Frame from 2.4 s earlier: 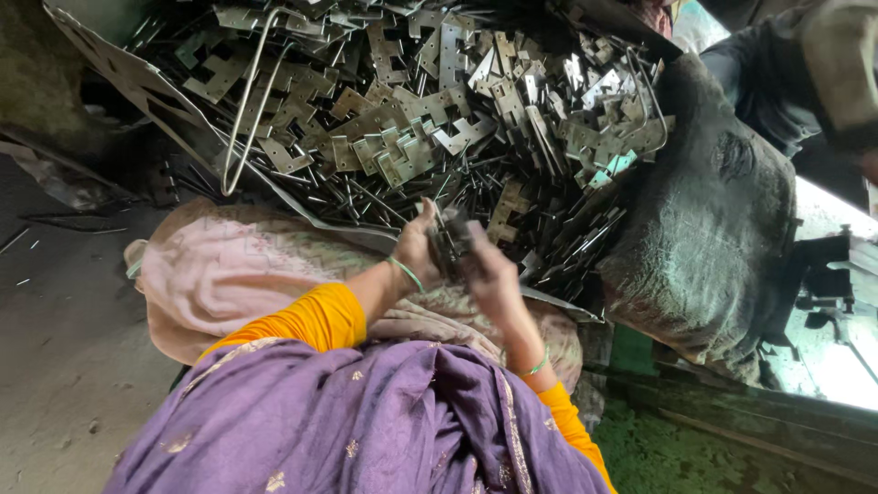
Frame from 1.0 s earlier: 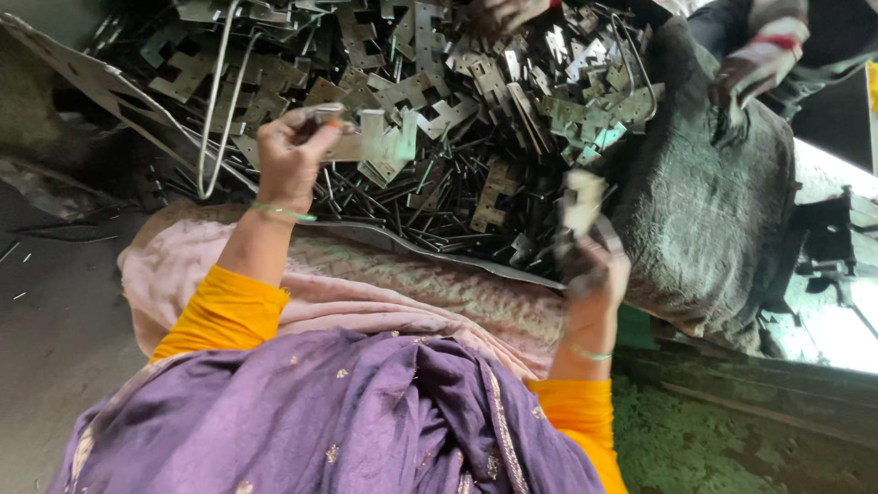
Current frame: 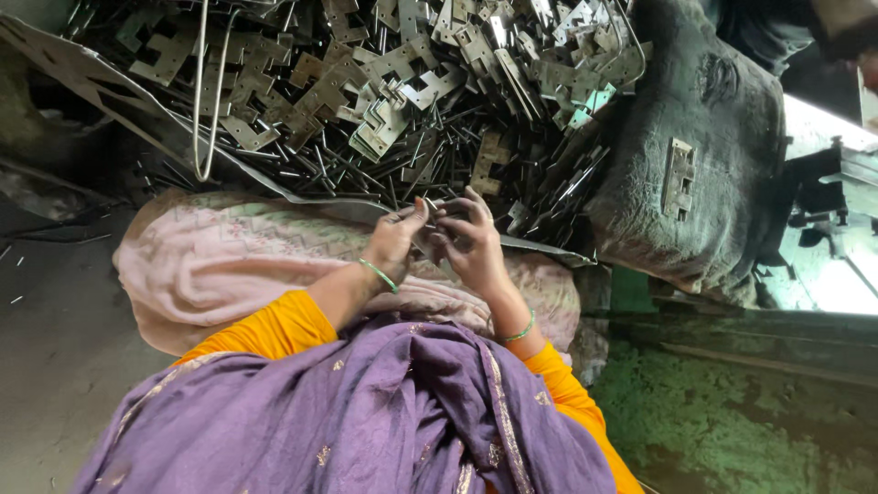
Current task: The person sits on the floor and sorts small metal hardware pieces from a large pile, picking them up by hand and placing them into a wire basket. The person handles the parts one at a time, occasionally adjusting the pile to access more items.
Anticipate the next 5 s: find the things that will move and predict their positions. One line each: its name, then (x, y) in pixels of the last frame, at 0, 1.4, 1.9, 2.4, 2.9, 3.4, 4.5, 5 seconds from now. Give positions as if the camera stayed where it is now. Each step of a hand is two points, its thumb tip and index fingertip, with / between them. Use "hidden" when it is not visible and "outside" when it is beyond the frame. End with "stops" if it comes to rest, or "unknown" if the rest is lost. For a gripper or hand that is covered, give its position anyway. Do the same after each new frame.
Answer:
steel hinge leaf: (418, 214) (412, 225) (407, 217) (423, 217) (421, 217) (424, 224) (372, 182) (433, 204)
left hand: (424, 200)/(443, 208) (429, 246)/(434, 203) (422, 245)/(424, 201) (428, 247)/(433, 204) (424, 245)/(430, 196) (430, 248)/(437, 207) (396, 204)/(409, 185) (419, 216)/(408, 196)
right hand: (437, 238)/(436, 215) (435, 236)/(433, 232) (431, 229)/(427, 224) (438, 226)/(441, 217) (434, 225)/(441, 220) (437, 221)/(442, 217) (641, 278)/(658, 269) (660, 396)/(672, 392)

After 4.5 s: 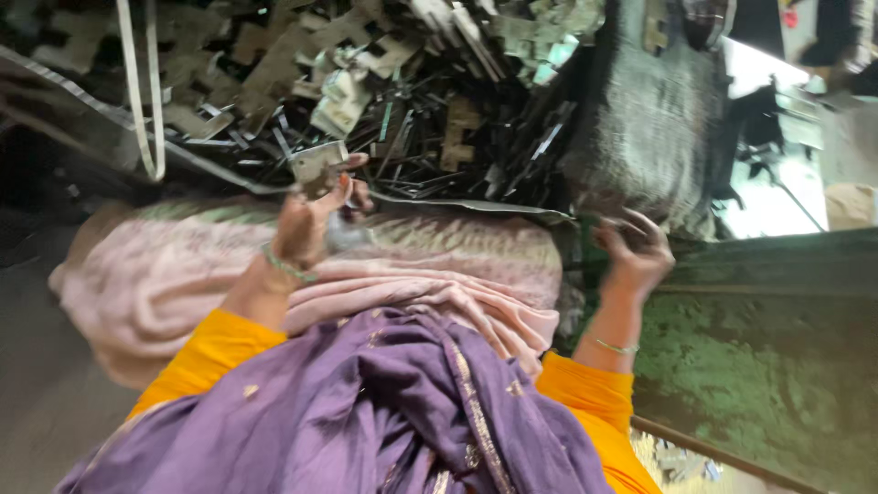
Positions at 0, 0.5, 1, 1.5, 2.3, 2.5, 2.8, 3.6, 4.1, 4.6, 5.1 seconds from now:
steel hinge leaf: (318, 163) (391, 176) (389, 153) (265, 149) (458, 159) (632, 101) (643, 127) (643, 141) (643, 141) hidden hidden
brownish hinge leaf: (460, 133) (460, 133) (460, 133) (460, 133) (460, 133) (460, 133) (460, 133) (449, 132) (510, 129) (442, 146) (466, 104)
small stack of steel hinge leaves: (340, 104) (340, 104) (340, 104) (340, 104) (340, 104) (322, 113) (327, 115) (304, 153) (311, 169) (322, 169) (326, 170)
left hand: (350, 183)/(361, 160) (378, 190)/(363, 170) (380, 165)/(377, 155) (264, 119)/(276, 115) (420, 211)/(405, 153) (308, 148)/(316, 121) (315, 142)/(331, 131) (287, 122)/(300, 109) (309, 148)/(335, 132) (313, 161)/(335, 139) (321, 169)/(354, 143)
right hand: (611, 226)/(626, 214) (634, 332)/(645, 326) (545, 228)/(550, 210) (492, 185)/(490, 173) (480, 183)/(475, 152) (624, 143)/(636, 116) (632, 149)/(656, 111) (437, 168)/(462, 135) (527, 123)/(517, 122) (451, 166)/(436, 133) (451, 125)/(458, 110)

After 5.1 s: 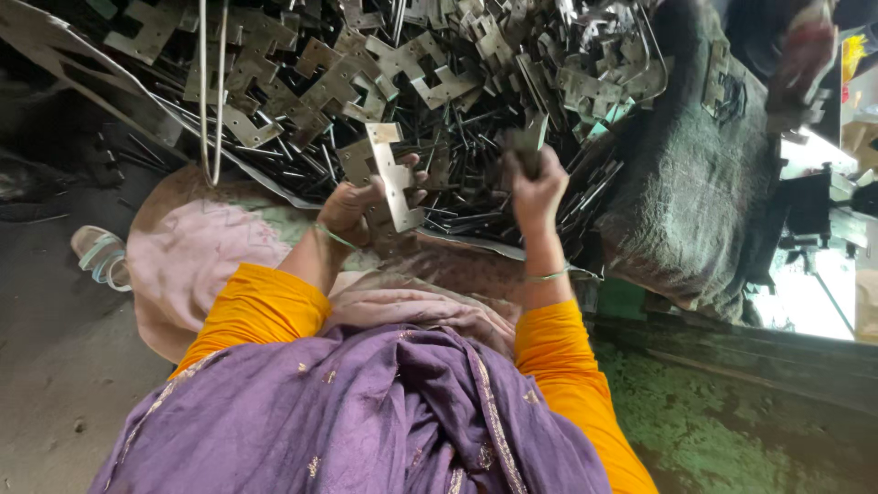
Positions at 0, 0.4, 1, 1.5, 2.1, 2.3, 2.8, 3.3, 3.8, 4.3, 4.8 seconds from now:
brownish hinge leaf: (528, 141) (427, 175) (421, 179) (677, 179) (681, 210) (681, 210) hidden hidden hidden hidden hidden
small stack of steel hinge leaves: (384, 178) (406, 215) (402, 202) (393, 199) (369, 169) (340, 156) (335, 154) (361, 163) (371, 175) (370, 185) (366, 178)
grey notched hinge leaf: (438, 165) (438, 165) (438, 165) (438, 165) (438, 165) (438, 165) (445, 168) (445, 210) stops
left hand: (378, 176)/(411, 157) (421, 205)/(429, 190) (420, 196)/(434, 183) (396, 189)/(392, 154) (355, 162)/(367, 120) (323, 147)/(337, 101) (317, 143)/(331, 103) (356, 160)/(358, 119) (380, 178)/(377, 133) (377, 176)/(375, 134) (361, 167)/(368, 123)
right hand: (503, 156)/(513, 144) (442, 189)/(440, 156) (435, 240)/(431, 191) (669, 205)/(696, 194) (485, 220)/(473, 198) (439, 186)/(456, 162) (433, 165)/(441, 152) (524, 143)/(536, 125) (524, 115)/(527, 74) (517, 226)/(506, 212) (530, 196)/(528, 184)

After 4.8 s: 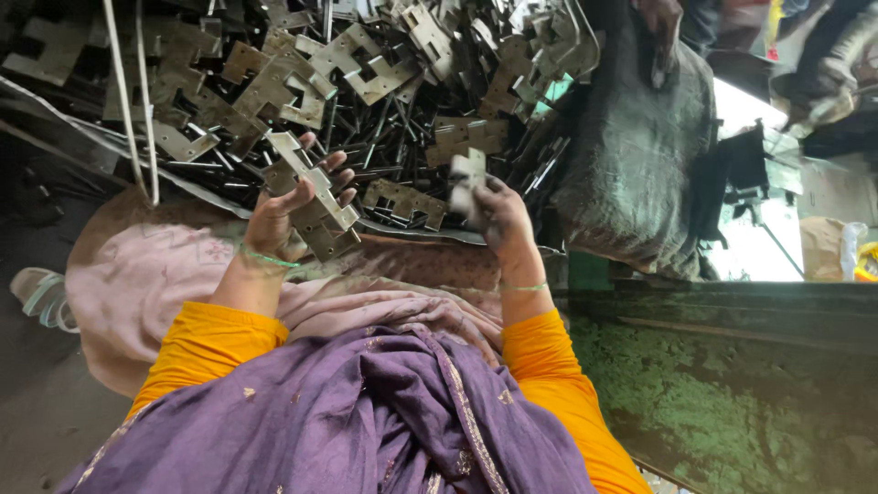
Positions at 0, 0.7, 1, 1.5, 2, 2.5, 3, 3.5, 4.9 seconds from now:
small stack of steel hinge leaves: (311, 192) (260, 189) (254, 200) (285, 206) (364, 220) (333, 196) (325, 190) (313, 178) (617, 164)
grey notched hinge leaf: (407, 203) (407, 203) (407, 203) (407, 203) (407, 203) (407, 203) (407, 203) (407, 203) (398, 224)
steel hinge leaf: (468, 185) (540, 142) (357, 175) (419, 192) (392, 192) (666, 147) (629, 168) hidden hidden
left hand: (304, 182)/(307, 135) (260, 190)/(266, 128) (254, 201)/(264, 140) (289, 206)/(301, 149) (386, 194)/(394, 187) (289, 133)/(350, 147) (334, 189)/(334, 187) (327, 186)/(326, 183) (390, 232)/(385, 205)
right hand: (485, 186)/(482, 175) (519, 150)/(537, 119) (403, 182)/(380, 164) (440, 216)/(432, 191) (407, 224)/(410, 191) (642, 176)/(665, 156) (484, 169)/(463, 132) (484, 160)/(498, 138) (597, 193)/(607, 180)

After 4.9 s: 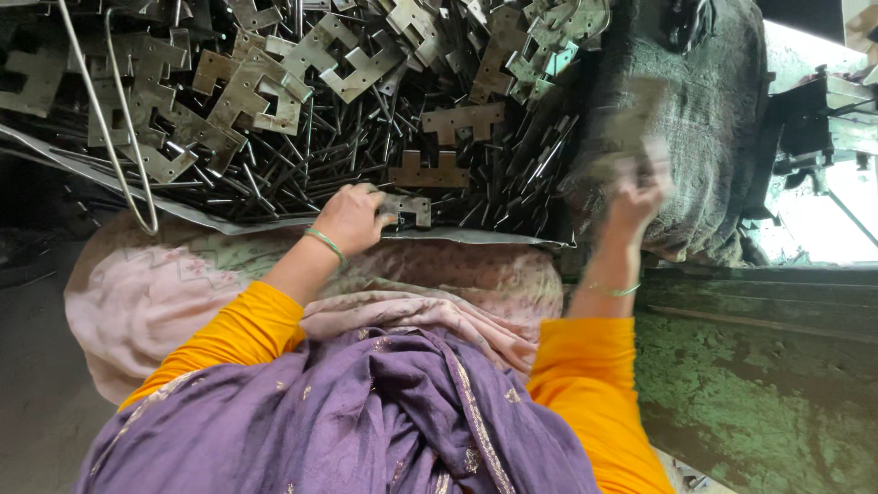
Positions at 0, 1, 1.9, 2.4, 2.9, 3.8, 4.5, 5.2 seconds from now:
small stack of steel hinge leaves: (639, 126) (655, 141) hidden hidden hidden hidden hidden hidden
grey notched hinge leaf: (402, 209) (387, 150) (443, 234) (428, 219) (415, 227) (350, 166) (367, 176) (306, 223)
rusty brown hinge leaf: (429, 170) (429, 170) (429, 170) (429, 170) (429, 170) (429, 170) (470, 186) (312, 254)
left hand: (395, 217)/(388, 189) (381, 179)/(374, 166) (432, 253)/(440, 227) (427, 248)/(435, 221) (420, 248)/(423, 217) (360, 166)/(359, 163) (370, 174)/(375, 159) (361, 204)/(382, 206)
right hand: (621, 160)/(633, 144) (444, 206)/(449, 189) (455, 240)/(446, 234) (442, 238)/(438, 237) (481, 219)/(482, 213) (486, 177)/(489, 137) (507, 191)/(507, 170) (371, 247)/(338, 212)

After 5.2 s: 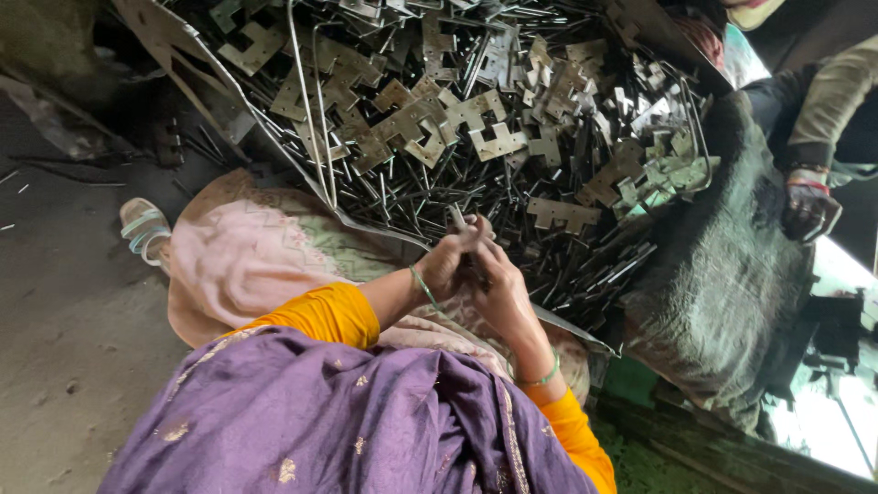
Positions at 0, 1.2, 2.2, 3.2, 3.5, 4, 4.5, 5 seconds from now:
grey notched hinge leaf: (462, 226) (731, 289) (731, 289) hidden hidden hidden hidden hidden
tarnished hinge leaf: (564, 215) (564, 215) (545, 246) (567, 246) (761, 270) (726, 288) stops
rusty brown hinge leaf: (473, 250) (731, 289) (731, 289) hidden hidden hidden hidden hidden
shiny hinge leaf: hidden (470, 123) (450, 184) (572, 232) (762, 269) (726, 288) stops
dull notched hinge leaf: hidden (572, 140) (579, 210) (579, 210) (579, 210) (570, 212) (614, 219) (600, 265)
brownish hinge plates: hidden hidden (428, 110) (428, 110) (428, 110) (478, 146) (472, 148) (476, 186)
left hand: (488, 234)/(497, 244) (482, 142)/(474, 138) (447, 186)/(448, 186) (514, 214)/(503, 183) (444, 161)/(455, 139) (483, 166)/(493, 164) (469, 177)/(483, 137) (463, 192)/(476, 184)
right hand: (482, 270)/(476, 231) (578, 179)/(571, 137) (567, 267)/(575, 250) (572, 263)/(581, 235) (719, 298)/(755, 277) (544, 237)/(563, 204) (604, 237)/(615, 220) (621, 285)/(630, 275)

